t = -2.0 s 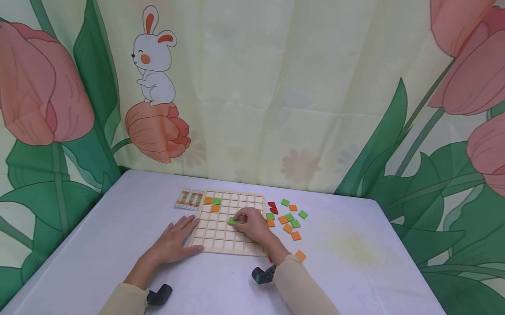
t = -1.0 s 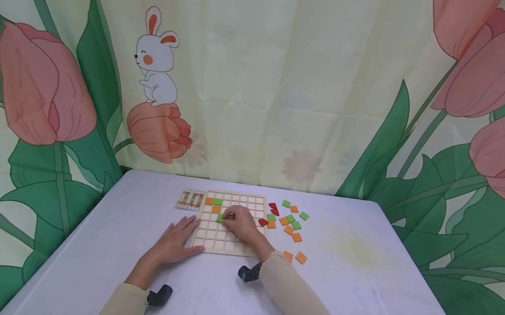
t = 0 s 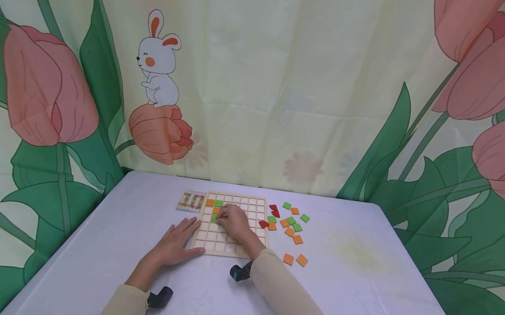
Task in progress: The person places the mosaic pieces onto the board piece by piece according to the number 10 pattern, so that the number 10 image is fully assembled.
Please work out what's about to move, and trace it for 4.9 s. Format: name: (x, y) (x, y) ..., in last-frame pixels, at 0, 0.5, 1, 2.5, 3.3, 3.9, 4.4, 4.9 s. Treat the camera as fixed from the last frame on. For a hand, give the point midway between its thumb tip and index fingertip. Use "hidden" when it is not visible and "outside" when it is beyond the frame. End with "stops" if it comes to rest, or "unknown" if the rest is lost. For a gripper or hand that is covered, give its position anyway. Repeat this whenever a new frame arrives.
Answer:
orange square tile: (272, 227) (272, 227) (272, 227) (273, 228) (272, 226) (254, 227) (237, 227) (226, 228)
right hand: (218, 222) (219, 222) (229, 221) (273, 227) (274, 227) (256, 228) (239, 229) (228, 230)

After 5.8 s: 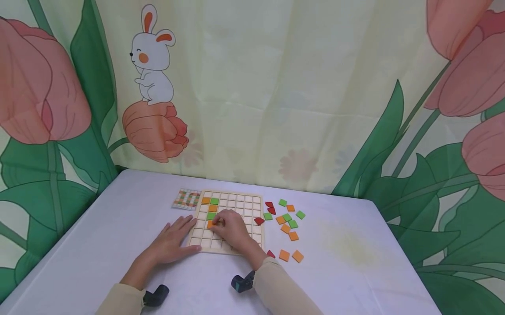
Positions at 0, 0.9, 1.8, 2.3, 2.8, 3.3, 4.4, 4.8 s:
right hand: (212, 227) (214, 227) (243, 227) (258, 227) (268, 227) (270, 219) (270, 218) (264, 217)

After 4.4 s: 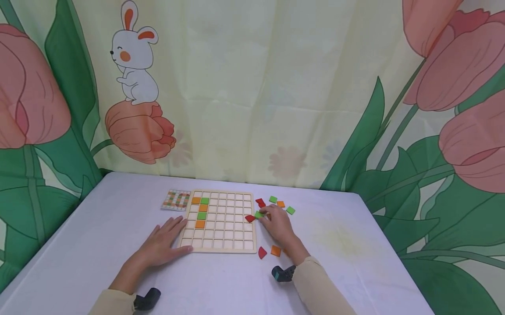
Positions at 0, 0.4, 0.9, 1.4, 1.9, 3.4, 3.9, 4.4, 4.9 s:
green square tile: (259, 214) (253, 214) (240, 220) (217, 227) (200, 235) stops
right hand: (261, 215) (255, 215) (241, 221) (218, 229) (203, 236) (219, 230) (244, 227) (269, 226) (277, 226)

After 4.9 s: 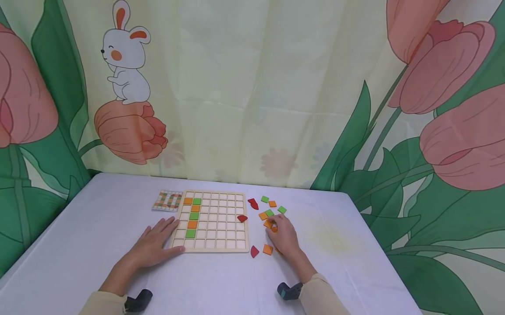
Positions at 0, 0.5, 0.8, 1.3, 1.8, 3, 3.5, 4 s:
orange square tile: (268, 224) (263, 228) (255, 228) (234, 231) (214, 234) (201, 234) stops
right hand: (269, 225) (266, 228) (257, 229) (236, 232) (216, 235) (209, 234) (231, 232) (254, 232)

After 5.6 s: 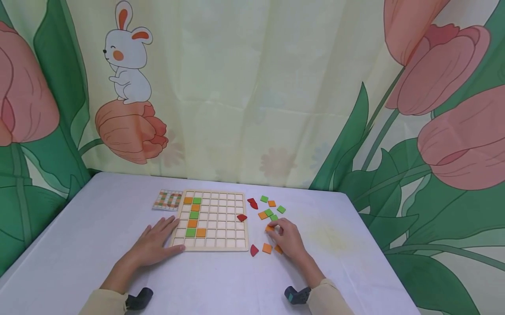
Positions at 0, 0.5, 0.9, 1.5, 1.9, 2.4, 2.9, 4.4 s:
orange square tile: (270, 229) (262, 229) (255, 229) (241, 229) (232, 228) (223, 228) (216, 229) (196, 232)
right hand: (269, 230) (262, 230) (254, 229) (241, 229) (232, 229) (223, 228) (214, 230) (197, 234)

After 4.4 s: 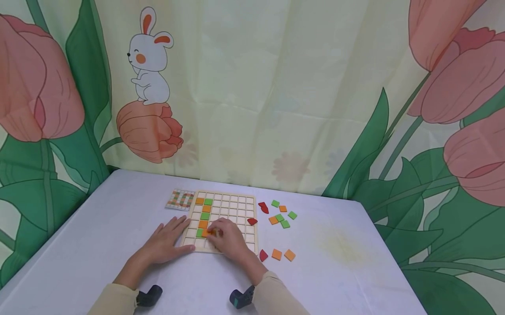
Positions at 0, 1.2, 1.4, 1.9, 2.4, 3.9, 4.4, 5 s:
orange square tile: (206, 233) (190, 232) stops
right hand: (207, 235) (193, 234) (193, 234) (194, 234) (207, 230) (253, 223) stops

